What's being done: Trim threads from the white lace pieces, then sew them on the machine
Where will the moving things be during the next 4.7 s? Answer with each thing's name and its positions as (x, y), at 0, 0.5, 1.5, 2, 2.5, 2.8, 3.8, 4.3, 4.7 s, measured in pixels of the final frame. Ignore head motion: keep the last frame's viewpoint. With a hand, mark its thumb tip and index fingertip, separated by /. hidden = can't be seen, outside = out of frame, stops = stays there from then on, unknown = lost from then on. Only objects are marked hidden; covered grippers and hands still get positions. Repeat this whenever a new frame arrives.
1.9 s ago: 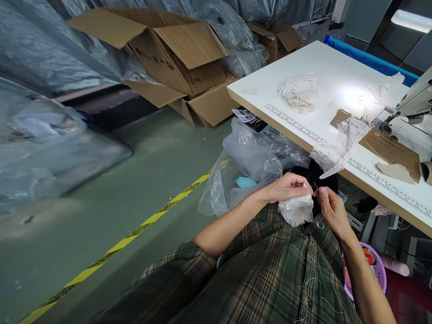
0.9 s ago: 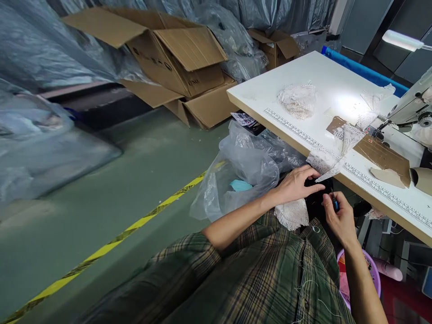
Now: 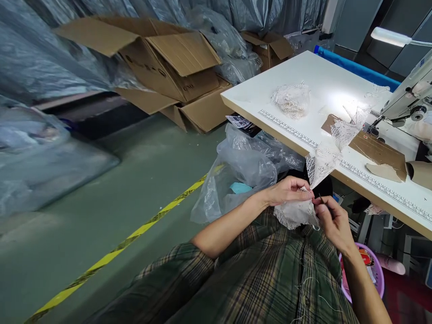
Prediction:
blue-handled thread snips: (320, 200) (310, 191) (342, 195) (320, 217) (315, 193) (313, 194) (338, 189) (304, 233) (320, 193)
stack of white lace pieces: (296, 212) (291, 210) (290, 203) (293, 213) (293, 211) (292, 210) (294, 212) (293, 208) (294, 208)
left hand: (315, 199)/(311, 199) (311, 193)/(306, 197) (324, 210)/(319, 206) (315, 190)/(317, 197) (314, 195)/(312, 196) (312, 194)/(309, 196) (301, 202)/(306, 189) (308, 191)/(318, 183) (317, 188)/(314, 189)
right hand: (317, 204)/(309, 207) (309, 186)/(310, 201) (327, 186)/(334, 189) (307, 212)/(304, 216) (317, 187)/(312, 201) (316, 190)/(311, 202) (326, 179)/(323, 181) (293, 233)/(295, 241) (324, 187)/(313, 197)

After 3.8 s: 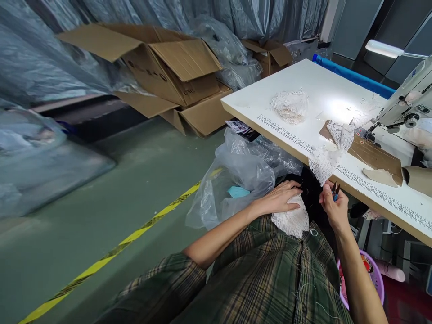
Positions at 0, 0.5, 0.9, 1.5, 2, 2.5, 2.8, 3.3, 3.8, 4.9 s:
blue-handled thread snips: (335, 193) (301, 238) (317, 198) (312, 196) (320, 206) (320, 209) (300, 242) (309, 192) (307, 195) (326, 196)
chain of stitched white lace pieces: (335, 151) (333, 151) (333, 151) (332, 149) (332, 149) (327, 157) (332, 152) (333, 154) (333, 153) (333, 150)
left hand: (299, 207)/(304, 194) (305, 196)/(315, 187) (314, 193)/(311, 194) (313, 194)/(308, 198) (300, 200)/(302, 193) (294, 177)/(314, 187) (303, 198)/(312, 191) (307, 197)/(305, 198) (308, 197)/(301, 199) (306, 201)/(294, 208)
right hand: (323, 183)/(320, 185) (290, 239)/(292, 247) (321, 192)/(311, 201) (312, 190)/(311, 204) (304, 203)/(312, 206) (305, 201)/(307, 213) (291, 242)/(291, 248) (309, 188)/(307, 203) (307, 191)/(307, 206) (315, 189)/(311, 187)

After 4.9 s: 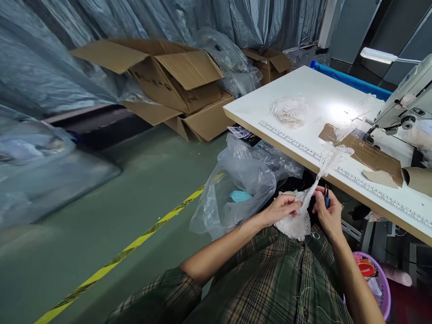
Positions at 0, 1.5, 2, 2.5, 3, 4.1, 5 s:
blue-handled thread snips: (327, 198) (306, 192) (305, 198) (314, 214) (331, 204) (311, 200) (323, 212)
stack of white lace pieces: (293, 221) (290, 218) (288, 219) (289, 219) (288, 210) (290, 220) (291, 219)
left hand: (307, 204)/(296, 211) (306, 195)/(303, 197) (304, 198)/(300, 201) (306, 194)/(304, 185) (314, 227)/(306, 227) (306, 201)/(304, 203) (311, 193)/(310, 184)
right hand: (316, 191)/(312, 189) (306, 190)/(307, 204) (304, 192)/(307, 206) (299, 211)/(309, 219) (317, 197)/(321, 199) (312, 193)/(306, 207) (308, 209)/(316, 215)

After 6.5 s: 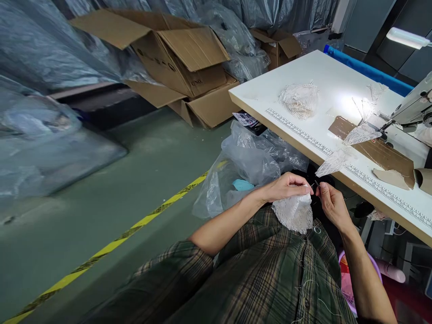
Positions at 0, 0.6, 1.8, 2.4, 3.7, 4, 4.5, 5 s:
blue-handled thread snips: (317, 188) (315, 192) (318, 218) (313, 191) (343, 210) (329, 209) (321, 222) (314, 197)
chain of stitched white lace pieces: (346, 148) (346, 148) (346, 152) (345, 153) (346, 160) (346, 155) (340, 151) (339, 155)
left hand: (314, 193)/(312, 196) (313, 193)/(309, 198) (313, 192)/(320, 202) (312, 193)/(309, 195) (317, 202)/(312, 204) (308, 220)/(304, 219) (312, 206)/(310, 208) (310, 205)/(308, 205)
right hand: (320, 183)/(314, 197) (311, 195)/(310, 203) (303, 212)/(300, 217) (315, 187)/(311, 201) (327, 201)/(329, 210) (316, 200)/(319, 206) (306, 216)/(305, 217) (316, 192)/(312, 207)

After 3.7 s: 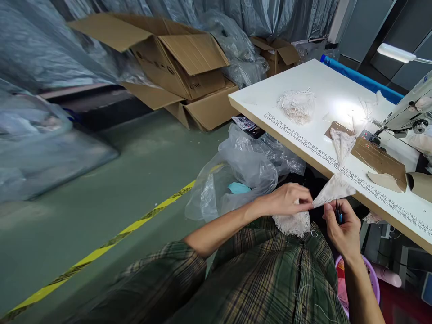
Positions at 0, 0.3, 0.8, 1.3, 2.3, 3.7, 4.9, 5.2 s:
blue-handled thread snips: (339, 212) (325, 212) (317, 225) (310, 200) (328, 207) (312, 199) (332, 199) (330, 194)
stack of white lace pieces: (292, 221) (292, 210) (289, 221) (291, 218) stops
chain of stitched white lace pieces: (341, 164) (341, 159) (335, 155) (335, 158) (335, 156) (334, 154) (336, 152) (333, 154)
left hand: (313, 205)/(308, 207) (305, 222)/(300, 222) (309, 208)/(307, 210) (307, 208)/(305, 207) (302, 203)/(305, 196) (307, 201)/(306, 201) (299, 210)/(303, 196) (308, 200)/(313, 190)
right hand: (323, 204)/(325, 213) (313, 202)/(316, 208) (303, 218)/(302, 219) (313, 195)/(308, 210) (312, 199)/(318, 201) (314, 197)/(307, 208) (317, 193)/(318, 192) (315, 186)/(313, 192)

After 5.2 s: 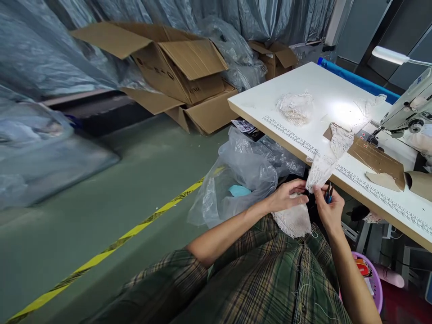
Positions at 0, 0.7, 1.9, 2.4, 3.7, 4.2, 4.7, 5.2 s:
blue-handled thread snips: (329, 194) (312, 204) (309, 203) (336, 198) (311, 196) (310, 197) (334, 205) (322, 213)
chain of stitched white lace pieces: (331, 155) (330, 158) (331, 154) (331, 154) (331, 154) (331, 154) (332, 153) (341, 156)
left hand: (307, 200)/(313, 190) (306, 207)/(306, 204) (308, 201)/(304, 203) (299, 214)/(304, 198) (307, 200)/(304, 201) (308, 201)/(302, 204) (319, 189)/(312, 189) (312, 197)/(315, 190)
right hand: (314, 186)/(312, 192) (316, 201)/(307, 212) (310, 197)/(308, 211) (323, 188)/(327, 189) (313, 191)/(307, 206) (304, 201)/(305, 211) (318, 199)/(324, 206) (310, 206)/(307, 209)

